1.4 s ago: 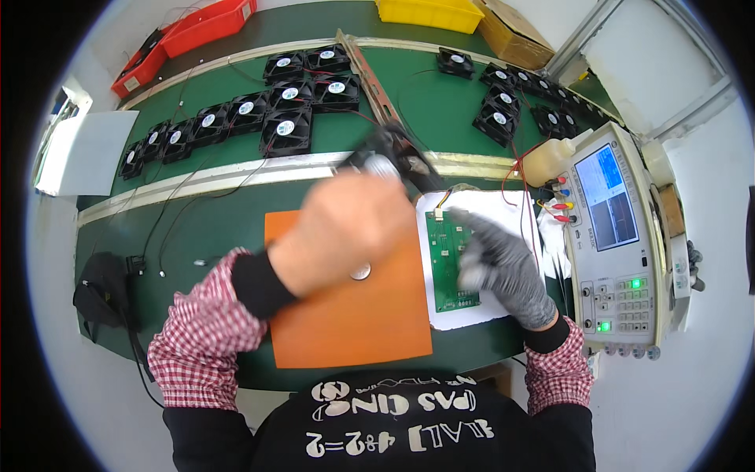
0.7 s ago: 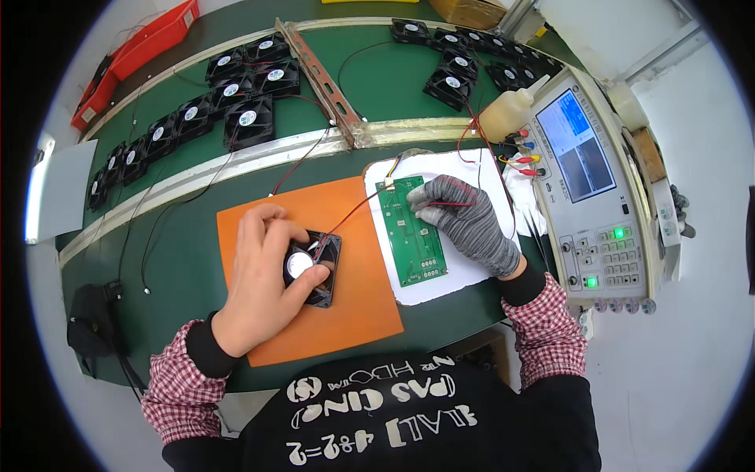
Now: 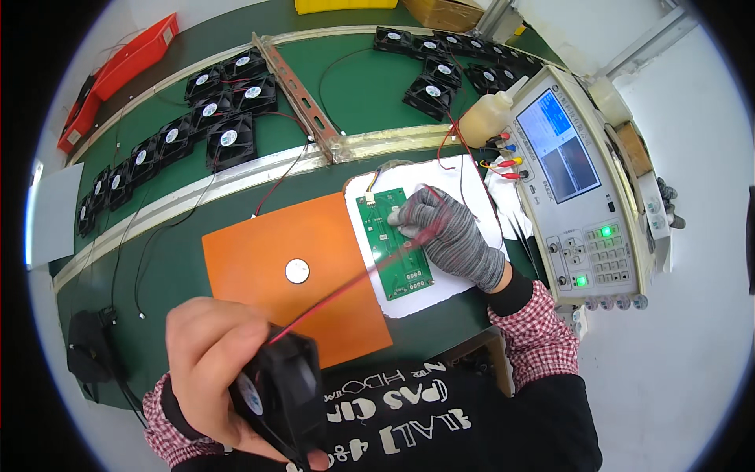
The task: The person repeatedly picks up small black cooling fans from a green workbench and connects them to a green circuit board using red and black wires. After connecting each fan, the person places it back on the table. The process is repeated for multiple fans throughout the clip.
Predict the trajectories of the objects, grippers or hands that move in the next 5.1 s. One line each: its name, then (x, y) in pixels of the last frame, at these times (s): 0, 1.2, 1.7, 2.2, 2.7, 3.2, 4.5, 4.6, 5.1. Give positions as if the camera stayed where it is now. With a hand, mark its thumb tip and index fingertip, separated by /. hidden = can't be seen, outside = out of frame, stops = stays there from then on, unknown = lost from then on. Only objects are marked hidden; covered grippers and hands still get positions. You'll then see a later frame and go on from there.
small black cooling fan: (278, 395) (422, 96) stops
small black cooling fan: (230, 142) (195, 209) (291, 264) (279, 433) (339, 145) (362, 38) stops
small black cooling fan: (211, 113) (211, 113) (211, 113) (211, 113) (211, 113) (287, 218) (288, 442) (278, 368) (265, 407)
left hand: outside/(274, 349) (204, 272)/(199, 265) (291, 294)/(262, 233) outside/(294, 358) (328, 192)/(308, 90) (294, 245)/(276, 176) (326, 448)/(294, 356) (323, 442)/(281, 344) (290, 468)/(293, 333)
right hand: (402, 235)/(393, 224) (428, 221)/(413, 210) (399, 235)/(398, 224) (398, 236)/(398, 222) (406, 226)/(408, 215) (383, 259)/(394, 189) (401, 234)/(396, 226) stops

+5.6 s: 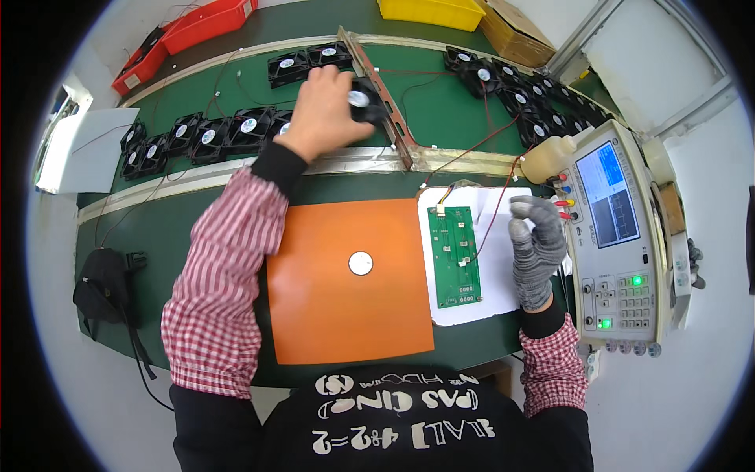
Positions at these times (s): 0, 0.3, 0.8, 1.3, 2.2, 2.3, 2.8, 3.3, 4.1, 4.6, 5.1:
small black cooling fan: (360, 103) (423, 359) (286, 192) (354, 268) (374, 410) (384, 434) (527, 98) stops
small black cooling fan: (282, 126) (282, 126) (282, 126) (282, 126) (282, 126) (282, 126) (365, 155) (265, 140) (339, 269) (396, 311) (356, 416)
left hand: (366, 127)/(359, 76) (386, 373)/(428, 370) (277, 208)/(303, 186) (346, 290)/(358, 220) (343, 422)/(325, 403) (372, 403)/(376, 429) (344, 172)/(370, 118) (284, 202)/(190, 134) (310, 237)/(310, 219) (378, 351)/(384, 284) (339, 391)/(352, 315)
right hand: (502, 222)/(516, 204) (445, 301)/(424, 274) (503, 235)/(494, 219) (458, 248)/(464, 239) (455, 257)/(461, 245) (454, 255)/(459, 244) (506, 237)/(496, 229) (530, 294)/(472, 273) (467, 250)/(467, 240) (455, 254)/(465, 248) (459, 253)/(466, 243)

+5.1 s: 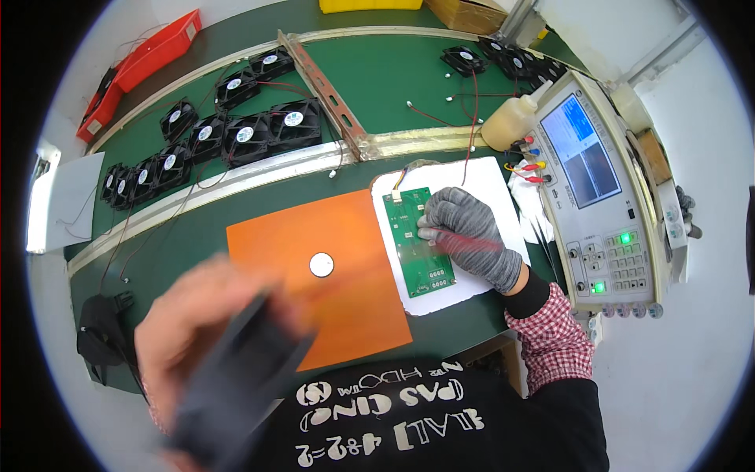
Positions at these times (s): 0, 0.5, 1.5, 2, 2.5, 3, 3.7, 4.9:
small black cooling fan: (238, 383) (435, 48) (435, 48) (435, 48) (435, 48) (435, 48) (435, 48) hidden
small black cooling fan: (294, 123) (358, 160) (324, 267) (305, 400) (450, 56) stops
small black cooling fan: (245, 138) (245, 138) (245, 138) (245, 138) (307, 144) (227, 258) (336, 298) (452, 43)
small black cooling fan: (206, 136) (206, 136) (206, 136) (206, 136) (206, 136) (206, 136) (206, 136) (295, 119)
left hand: (273, 374)/(264, 294) (349, 197)/(369, 140) (332, 306)/(326, 222) (321, 431)/(288, 320) (318, 166)/(335, 86) (232, 285)/(126, 204) (350, 349)/(349, 248) (310, 138)/(302, 73)
right hand: (430, 233)/(435, 222) (458, 203)/(473, 169) (427, 233)/(431, 223) (428, 234)/(432, 225) (441, 220)/(448, 201) (435, 394)/(414, 383) (432, 232)/(421, 222) (440, 215)/(444, 197)

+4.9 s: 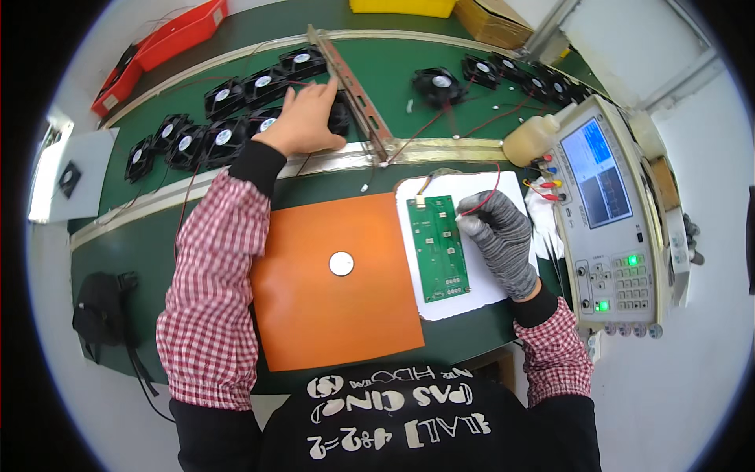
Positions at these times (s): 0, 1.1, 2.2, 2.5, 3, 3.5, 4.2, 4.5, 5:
small black cooling fan: (330, 116) (352, 271) (327, 410) (230, 345) (512, 86) stops
small black cooling fan: (267, 124) (267, 124) (267, 124) (267, 124) (333, 120) (325, 307) (348, 268) (350, 291) (224, 384)
left hand: (342, 136)/(340, 72) (356, 312)/(370, 233) (341, 439)/(357, 309) (277, 447)/(350, 321) (345, 148)/(344, 80) (315, 300)/(348, 291) (350, 306)/(364, 228) (356, 344)/(362, 273) (343, 449)/(331, 297)
right hand: (461, 222)/(466, 206) (451, 233)/(446, 222) (454, 236)/(447, 227) (449, 237)/(445, 230) (472, 218)/(473, 203) (454, 269)/(429, 254) (451, 238)/(452, 229) stops

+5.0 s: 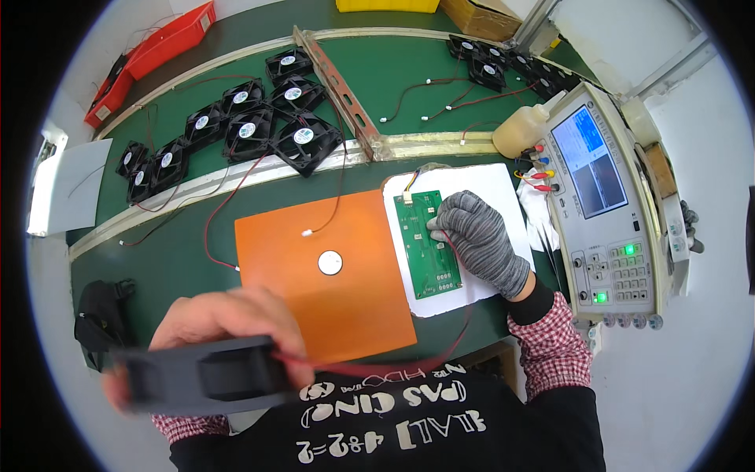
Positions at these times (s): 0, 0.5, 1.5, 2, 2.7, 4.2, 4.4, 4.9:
small black cooling fan: (203, 376) (449, 46) (449, 46) (449, 46) (449, 46) hidden hidden hidden
small black cooling fan: (307, 140) (306, 137) (316, 289) (332, 422) (301, 378) hidden hidden hidden
small black cooling fan: (295, 97) (295, 97) (295, 97) (295, 97) (295, 97) (333, 280) (338, 414) (257, 395)
left hand: (321, 442)/(304, 295) (308, 158)/(302, 143) (320, 336)/(306, 296) (354, 435)/(339, 390) (249, 418)/(358, 312) (343, 313)/(340, 235) (317, 450)/(349, 339) outside/(326, 325)
right hand: (435, 236)/(436, 225) (452, 216)/(455, 199) (434, 232)/(433, 221) (433, 239)/(431, 230) (434, 238)/(432, 228) (433, 236)/(441, 227) stops

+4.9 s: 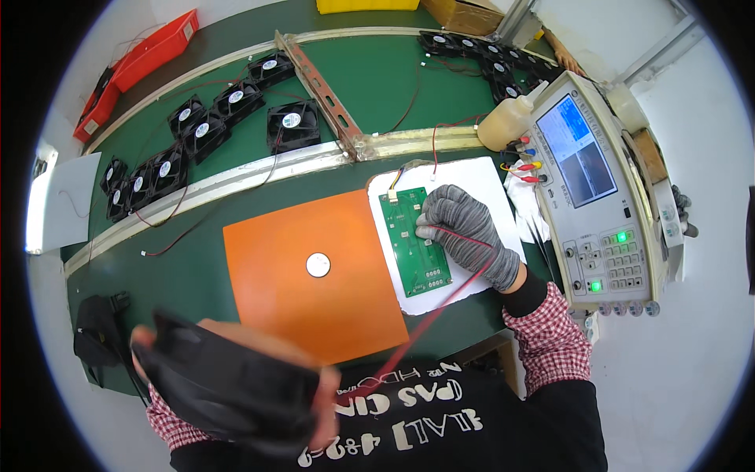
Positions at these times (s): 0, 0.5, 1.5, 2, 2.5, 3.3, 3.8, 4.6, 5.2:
small black cooling fan: (230, 387) (467, 49) stops
small black cooling fan: (293, 125) (295, 119) (287, 295) (317, 268) (285, 388) (353, 213) (437, 57) stops
small black cooling fan: (270, 68) (270, 68) (270, 68) (270, 68) (270, 68) (270, 68) (302, 89) (320, 241) (314, 322)
left hand: outside/(312, 323) (303, 141)/(304, 93) (264, 248)/(272, 233) (323, 284)/(307, 224) (278, 392)/(277, 328) (371, 253)/(377, 145) (306, 110)/(296, 73) (299, 259)/(328, 249) (326, 355)/(312, 276)
right hand: (421, 235)/(427, 223) (437, 234)/(438, 195) (420, 278)/(396, 253) (426, 223)/(422, 213) (423, 228)/(412, 219) (428, 226)/(427, 218) (441, 213)/(444, 191) (429, 225)/(426, 217) (416, 233)/(415, 221)

